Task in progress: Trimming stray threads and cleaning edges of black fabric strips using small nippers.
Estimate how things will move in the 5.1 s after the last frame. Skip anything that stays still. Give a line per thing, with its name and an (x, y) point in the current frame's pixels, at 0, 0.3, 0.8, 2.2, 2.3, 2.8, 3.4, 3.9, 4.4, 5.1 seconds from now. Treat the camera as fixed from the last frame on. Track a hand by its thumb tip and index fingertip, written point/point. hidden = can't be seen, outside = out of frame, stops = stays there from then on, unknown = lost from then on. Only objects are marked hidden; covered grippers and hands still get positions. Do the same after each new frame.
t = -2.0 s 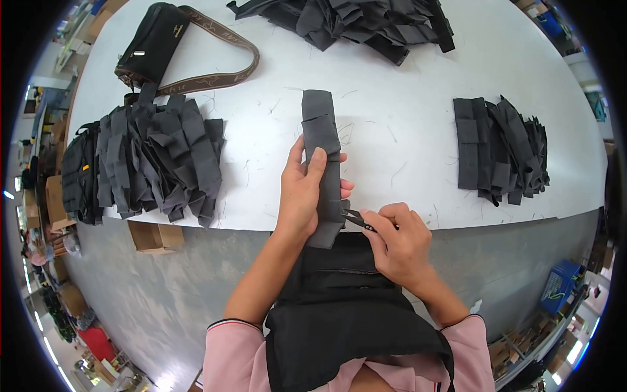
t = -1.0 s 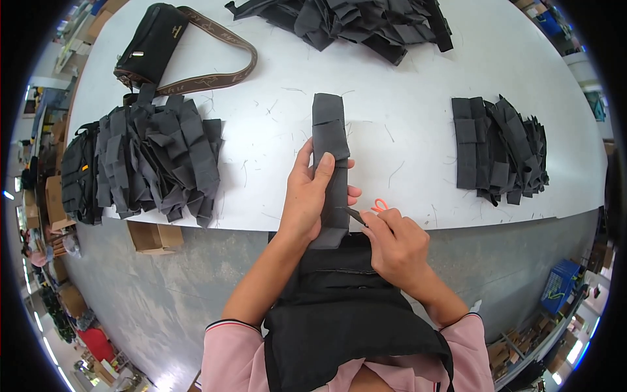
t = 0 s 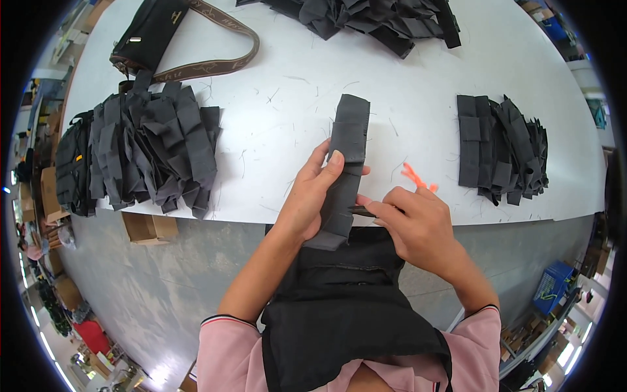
thread nippers with orange cord: (363, 211) (371, 214) (358, 226) (386, 206) (382, 224) (391, 166) (383, 203) (384, 211) (364, 206) (372, 230)
black fabric strip: (346, 171) (353, 172) (350, 173) (340, 184) (348, 189) (349, 210) (332, 223) (337, 217) (340, 219) (354, 169)
left hand: (336, 150)/(346, 142) (338, 153)/(350, 145) (339, 157)/(342, 146) (334, 178)/(337, 155) (342, 206)/(337, 164) (341, 218)/(330, 201) (345, 218)/(338, 189) (349, 227)/(344, 194) (353, 234)/(347, 202) (323, 143)/(332, 145)
right hand: (390, 215)/(376, 206) (371, 226)/(369, 205) (362, 236)/(362, 219) (372, 224)/(378, 204) (364, 218)/(365, 194) (374, 161)/(373, 172) (373, 205)/(381, 186) (381, 217)/(381, 203) (365, 215)/(364, 199) (365, 219)/(362, 205)

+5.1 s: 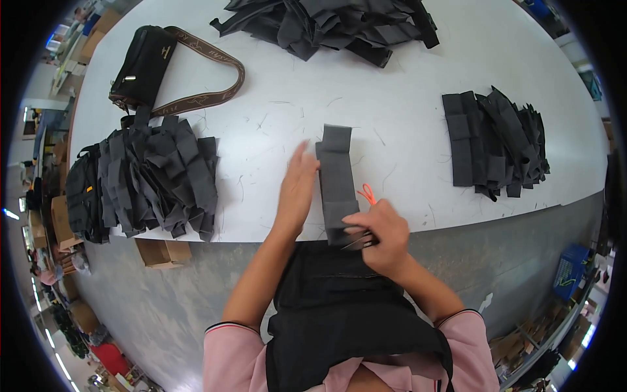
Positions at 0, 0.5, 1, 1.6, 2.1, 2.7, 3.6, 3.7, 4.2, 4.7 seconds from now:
thread nippers with orange cord: (361, 240) (353, 192) (352, 205) (367, 204) (364, 205) (349, 205) (359, 211) (358, 212) (356, 213) (358, 217)
black fabric strip: (338, 184) (319, 203) (324, 207) (322, 213) (324, 213) (324, 206) (327, 224) (328, 225) stops
left hand: (309, 163)/(320, 164) (325, 207)/(323, 199) (327, 207)/(325, 202) (326, 215)/(329, 209) (329, 218)/(330, 215) (340, 215)/(336, 208) (324, 212)/(334, 200) (322, 213)/(333, 201) (328, 215)/(337, 201) (330, 220)/(334, 201)
right hand: (355, 230)/(347, 217) (344, 201)/(350, 188) (357, 213)/(358, 197) (368, 211)/(365, 196) (372, 209)/(364, 196) (355, 215)/(357, 197) (350, 220)/(354, 203) (352, 219)/(354, 204) (355, 224)/(356, 208) (364, 225)/(353, 213)

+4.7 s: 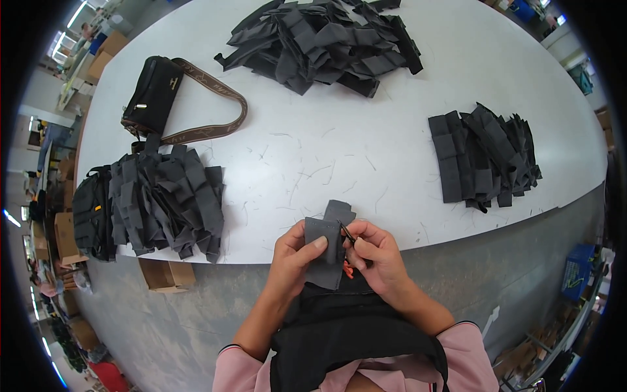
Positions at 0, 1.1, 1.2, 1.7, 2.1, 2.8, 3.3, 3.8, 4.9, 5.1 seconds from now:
thread nippers with orange cord: (349, 236) (348, 225) (348, 224) (346, 195) (353, 246) (340, 249) (347, 252) (341, 253) (456, 184) (450, 168)
black fabric strip: (326, 245) (348, 204) (353, 212) (327, 230) (322, 238) (330, 242) (335, 242) (337, 243) (137, 181) (124, 203)
left hand: (324, 240)/(327, 223) (325, 215)/(322, 218) (324, 214)/(325, 216) (308, 213)/(315, 223) (301, 214)/(308, 224) (309, 219)/(313, 231) (316, 219)/(318, 232) (318, 220)/(321, 234) (146, 216)/(147, 208) (123, 233)/(127, 223)
right hand: (355, 243)/(344, 233) (350, 227)/(338, 204) (340, 232)/(332, 207) (335, 206)/(333, 210) (348, 253)/(350, 240) (342, 255)/(341, 243) (347, 260)/(351, 246) (341, 260)/(346, 249) (447, 179)/(446, 172) (445, 168)/(450, 159)

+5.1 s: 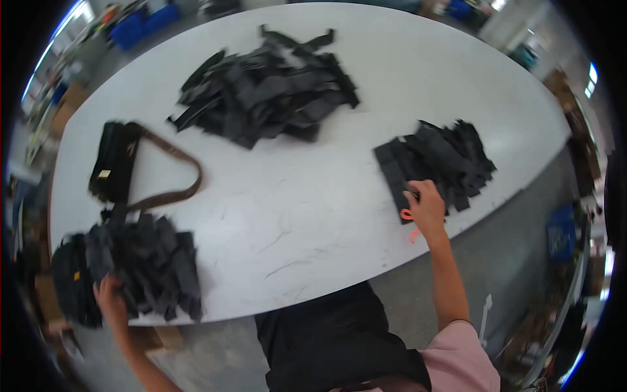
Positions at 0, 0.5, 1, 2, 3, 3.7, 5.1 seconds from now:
thread nippers with orange cord: (412, 194) (388, 208) (397, 219) (338, 237) (326, 281) (319, 284) (335, 313)
black fabric strip: (108, 260) (136, 248) stops
black fabric strip: (394, 178) (371, 192) (312, 216) (316, 263) (304, 290) (306, 292) (309, 281)
black fabric strip: hidden (380, 198) (350, 209) (365, 205) stops
left hand: (113, 291)/(115, 281) (298, 254)/(290, 231) (322, 217)/(322, 208) (300, 265)/(302, 256) (285, 262)/(293, 281) (287, 264)/(293, 282) (302, 275)/(306, 276)
right hand: (408, 195)/(411, 186) (379, 215)/(386, 206) (382, 216)/(378, 210) (329, 252)/(317, 238) (326, 283)/(319, 272) (328, 289)/(319, 277) (334, 303)/(322, 292)

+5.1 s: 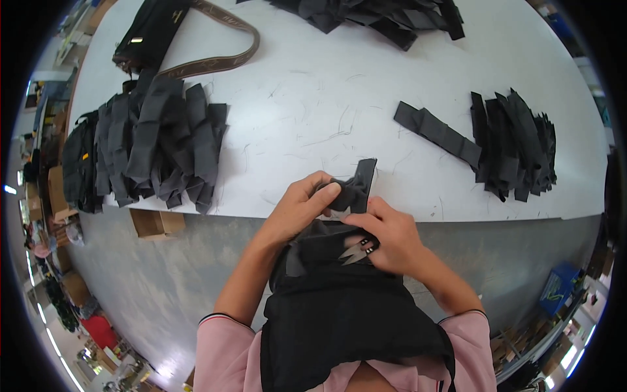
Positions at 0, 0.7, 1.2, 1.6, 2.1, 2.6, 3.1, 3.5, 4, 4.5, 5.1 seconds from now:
thread nippers with orange cord: (362, 249) (364, 216) (352, 217) (364, 217) (360, 213) (366, 191) (345, 227) (337, 232) (338, 234) (342, 209) (361, 208)
black fabric strip: (343, 199) (330, 172) (327, 173) (328, 173) (335, 172) (329, 173) (313, 170) (311, 171) (311, 171) (320, 163) (318, 171)
left hand: (337, 189)/(340, 193) (337, 212)/(325, 183) (337, 211)/(319, 182) (336, 211)/(322, 183) (340, 211)/(328, 182) (341, 197)/(338, 179) (283, 161)/(327, 157) (285, 166)/(325, 161) (286, 166)/(324, 161) (300, 176)/(333, 166) (289, 176)/(323, 175)
right hand: (364, 236)/(356, 218) (374, 229)/(374, 210) (364, 229)/(361, 214) (369, 229)/(373, 214) (365, 223)/(368, 211) (357, 201)/(365, 185) (341, 233)/(347, 216) (339, 235)/(340, 223) (338, 239)/(340, 226) (340, 216)/(344, 200) (362, 215)/(368, 202)

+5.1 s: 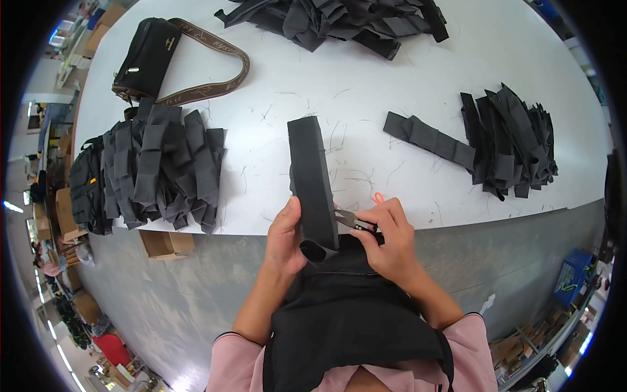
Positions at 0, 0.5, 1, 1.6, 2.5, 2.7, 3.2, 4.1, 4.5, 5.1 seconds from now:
thread nippers with orange cord: (356, 221) (361, 218) (333, 237) (329, 238) (336, 245) (331, 243) (353, 239) (364, 212) (359, 217) (368, 219)
black fabric strip: (312, 188) (319, 190) (322, 199) (323, 204) (326, 203) (325, 203) (320, 198) (327, 220) (322, 224) (328, 223)
left hand: (286, 195)/(318, 192) (301, 197)/(320, 193) (319, 208)/(338, 194) (317, 217)/(337, 208) (318, 214)/(345, 201) (311, 207)/(327, 197) (302, 204)/(306, 187) (322, 217)/(333, 208) (318, 222)/(329, 214) (336, 231)/(335, 216)
right hand: (357, 228)/(362, 215) (354, 223)/(361, 212) (328, 241)/(333, 228) (323, 247)/(325, 236) (332, 249)/(338, 235) (338, 248)/(340, 237) (344, 244)/(352, 229) (363, 218)/(366, 203) (364, 221)/(364, 210) (367, 224)/(366, 211)

